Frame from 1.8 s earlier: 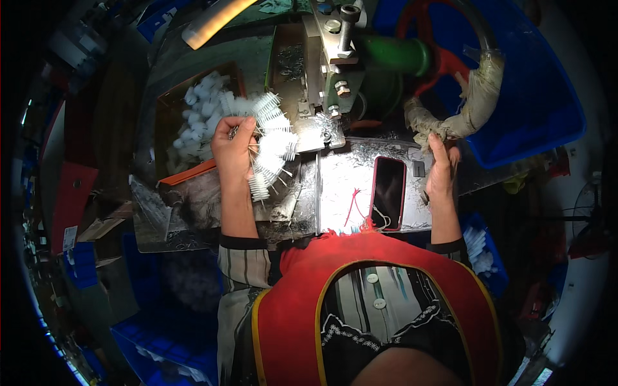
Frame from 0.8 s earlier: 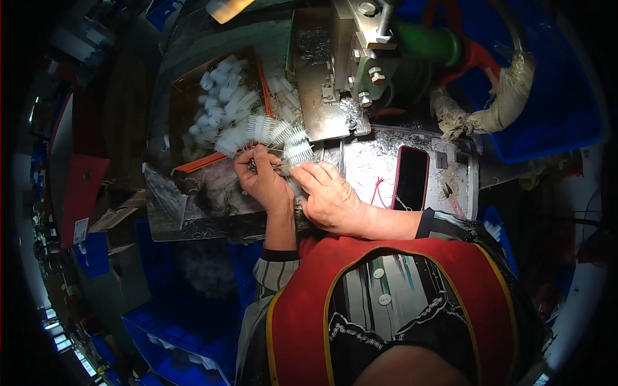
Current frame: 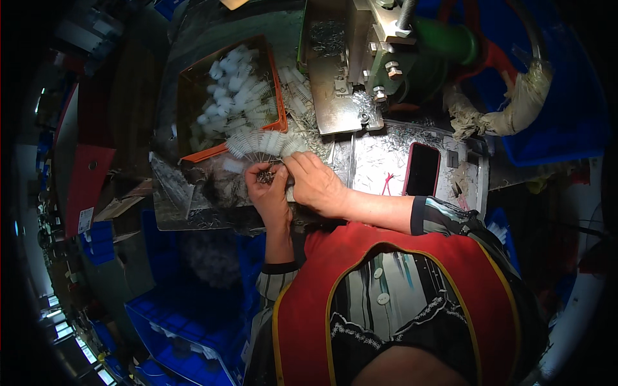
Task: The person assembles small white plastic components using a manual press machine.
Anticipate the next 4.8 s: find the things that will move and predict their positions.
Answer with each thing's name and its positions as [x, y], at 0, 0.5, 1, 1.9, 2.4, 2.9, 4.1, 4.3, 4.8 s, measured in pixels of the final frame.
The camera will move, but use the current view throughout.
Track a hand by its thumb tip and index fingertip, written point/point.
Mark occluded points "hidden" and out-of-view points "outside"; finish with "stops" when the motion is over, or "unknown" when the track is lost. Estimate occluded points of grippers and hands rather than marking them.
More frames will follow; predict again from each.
fan of white wire-stem brushes: [263, 151] [252, 164] [231, 175] [237, 182] [195, 213] [164, 142] hidden hidden hidden
small bunch of white brushes: hidden hidden hidden [286, 185] [290, 190] [299, 180] [277, 168] [266, 179] [287, 173]
left hand: [283, 168]/[266, 166] [272, 179]/[260, 181] [246, 186]/[235, 192] [264, 187]/[259, 171] [202, 222]/[198, 216] [168, 139]/[164, 137] [261, 164]/[258, 156] [238, 167]/[244, 162] [305, 166]/[276, 144]
right hand: [302, 188]/[298, 175] [298, 192]/[300, 186] [301, 199]/[305, 196] [304, 195]/[309, 193] [305, 204]/[309, 195] [302, 188]/[315, 183] [290, 175]/[293, 167] [285, 174]/[295, 168] [268, 157]/[274, 162]

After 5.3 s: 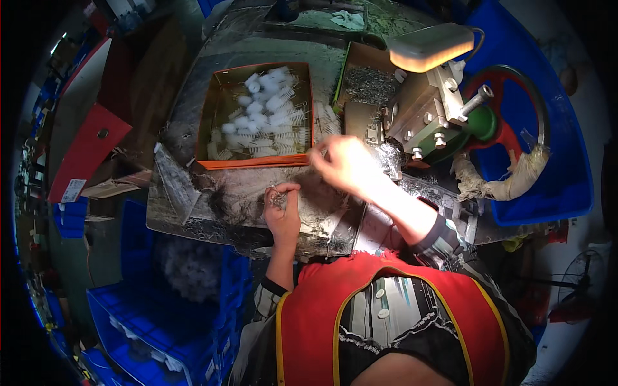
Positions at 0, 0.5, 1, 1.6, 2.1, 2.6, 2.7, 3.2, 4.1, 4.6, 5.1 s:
small bunch of white brushes: [279, 200] [290, 193] [291, 189] [294, 190] [297, 190] [301, 190] [301, 189] [301, 190] [295, 179] [239, 215] [266, 221]
small cluster of white brushes: [326, 121] [326, 122] [335, 101] [124, 210] hidden hidden hidden hidden hidden hidden hidden
large bunch of white wire-stem brushes: hidden hidden hidden hidden hidden hidden hidden [304, 96] [273, 45] [264, 129] [301, 209]
left hand: [296, 189]/[295, 187] [300, 186]/[297, 184] [303, 186]/[300, 183] [316, 181]/[308, 170] [306, 188]/[301, 181] [310, 187]/[301, 180] [310, 187]/[302, 180] [310, 187]/[302, 181] [307, 176]/[302, 174] [229, 191]/[225, 193] [272, 202]/[283, 175]
right hand: [316, 156]/[323, 157] [328, 124]/[325, 121] [336, 105]/[345, 99] [146, 213]/[165, 196] [246, 79]/[253, 72] [274, 94]/[276, 81] [276, 98]/[280, 86] [277, 101]/[291, 85] [268, 34]/[275, 20] [276, 122]/[280, 98] [298, 210]/[298, 188]

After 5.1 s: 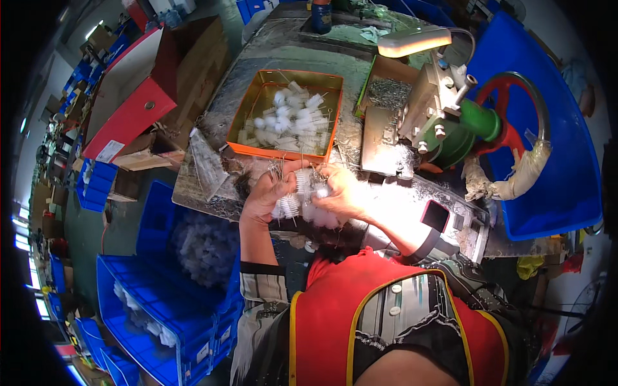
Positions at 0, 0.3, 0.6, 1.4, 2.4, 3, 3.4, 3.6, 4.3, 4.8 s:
small bunch of white brushes: [284, 201] [289, 204] [293, 187] [274, 192] hidden hidden hidden hidden hidden hidden
large bunch of white wire-stem brushes: [317, 198] [320, 197] [318, 194] [329, 189] [332, 202] [327, 211] [305, 193] [272, 187] [284, 179] [289, 186]
left hand: [291, 181]/[303, 165] [301, 194]/[308, 163] [315, 179]/[305, 162] [268, 172]/[266, 169] [337, 197]/[331, 185] [343, 189]/[336, 180] [293, 177]/[285, 173] [247, 176]/[243, 175] [260, 170]/[257, 161] [264, 178]/[261, 167]
right hand: [314, 198]/[316, 178] [315, 197]/[317, 179] [312, 194]/[315, 180] [324, 172]/[325, 166] [325, 179]/[318, 159] [308, 191]/[314, 181] [330, 163]/[327, 151] [313, 172]/[312, 173] [331, 138]/[329, 134] [334, 141]/[334, 146]

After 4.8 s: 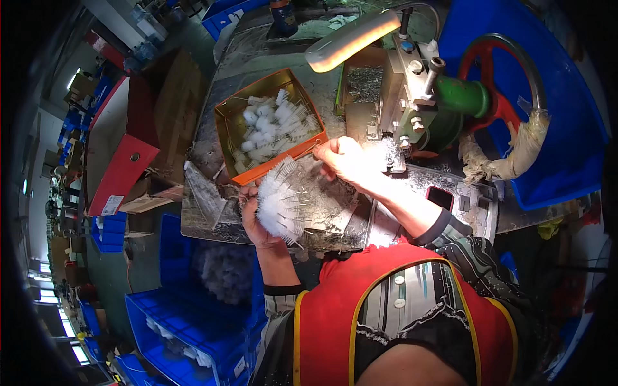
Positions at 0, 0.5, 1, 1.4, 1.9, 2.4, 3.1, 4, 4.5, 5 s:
large bunch of white wire-stem brushes: [281, 203] [278, 200] [287, 200] [287, 205] [287, 204] [275, 203] [295, 211] [323, 173] [322, 177] [347, 178]
left hand: [255, 201]/[251, 190] [255, 199]/[250, 184] [274, 198]/[266, 190] [268, 204]/[268, 192] [265, 200]/[266, 189] [249, 203]/[260, 182] [297, 203]/[285, 192] [311, 173]/[308, 164] [306, 174]/[300, 170] [335, 167]/[329, 157]
right hand: [315, 149]/[317, 153] [289, 108]/[299, 104] [305, 173]/[309, 163] [316, 192]/[317, 185] [298, 176]/[315, 187] [316, 134]/[317, 142] [298, 230]/[309, 209] [324, 202]/[329, 165] [330, 218]/[324, 182] [353, 197]/[354, 174]

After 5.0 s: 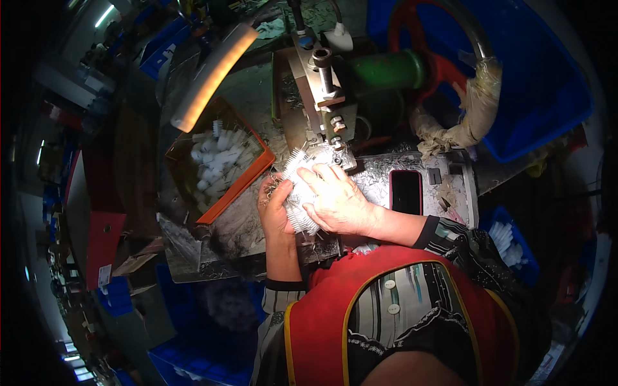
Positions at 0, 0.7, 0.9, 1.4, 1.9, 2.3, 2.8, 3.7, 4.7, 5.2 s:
large bunch of white wire-stem brushes: [300, 191] [305, 198] [308, 197] [311, 188] [305, 174] [300, 169] [303, 165] [303, 160] [302, 158] [302, 165]
thin metal pick: hidden hidden hidden hidden hidden [452, 89] hidden hidden [450, 88] [443, 107]
left hand: [287, 183]/[279, 175] [292, 187]/[287, 175] [296, 187]/[291, 174] [300, 175]/[296, 163] [299, 155]/[299, 145] [294, 149]/[292, 140] [297, 146]/[298, 136] [301, 136]/[297, 126] [295, 141]/[289, 126] [292, 152]/[287, 137]
right hand: [310, 210]/[305, 187] [326, 173]/[324, 150] [327, 170]/[319, 144] [349, 168]/[349, 163] [439, 136]/[440, 125] [462, 98]/[466, 107] [457, 118]/[455, 118] [461, 114]/[461, 115] [468, 90]/[475, 102] [459, 112]/[462, 122]

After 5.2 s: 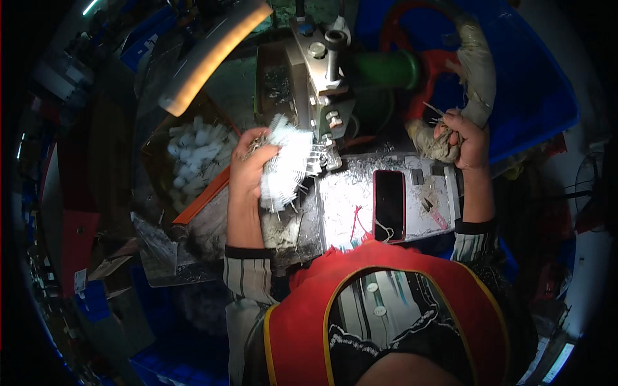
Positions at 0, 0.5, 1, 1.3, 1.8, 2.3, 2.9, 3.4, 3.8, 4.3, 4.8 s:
thin metal pick: [435, 109] [438, 105] [434, 115] [429, 116] [437, 105] [442, 95] [421, 121] [442, 100] [430, 118] hidden hidden
left hand: [275, 149]/[270, 133] [271, 149]/[263, 134] [272, 146]/[265, 132] [284, 155]/[279, 134] [275, 152]/[265, 127] [278, 150]/[266, 125] [277, 148]/[267, 123] [279, 147]/[268, 122] [278, 146]/[268, 121] [275, 146]/[263, 124] [272, 143]/[260, 124]
right hand: [450, 115]/[452, 124] [457, 107]/[459, 116] [447, 120]/[445, 124] [439, 126]/[435, 126] [456, 107]/[455, 111] [463, 95]/[466, 103] [436, 131]/[433, 134] [463, 101]/[463, 105] [448, 117]/[454, 129] [445, 120]/[445, 122] [444, 125]/[445, 135]

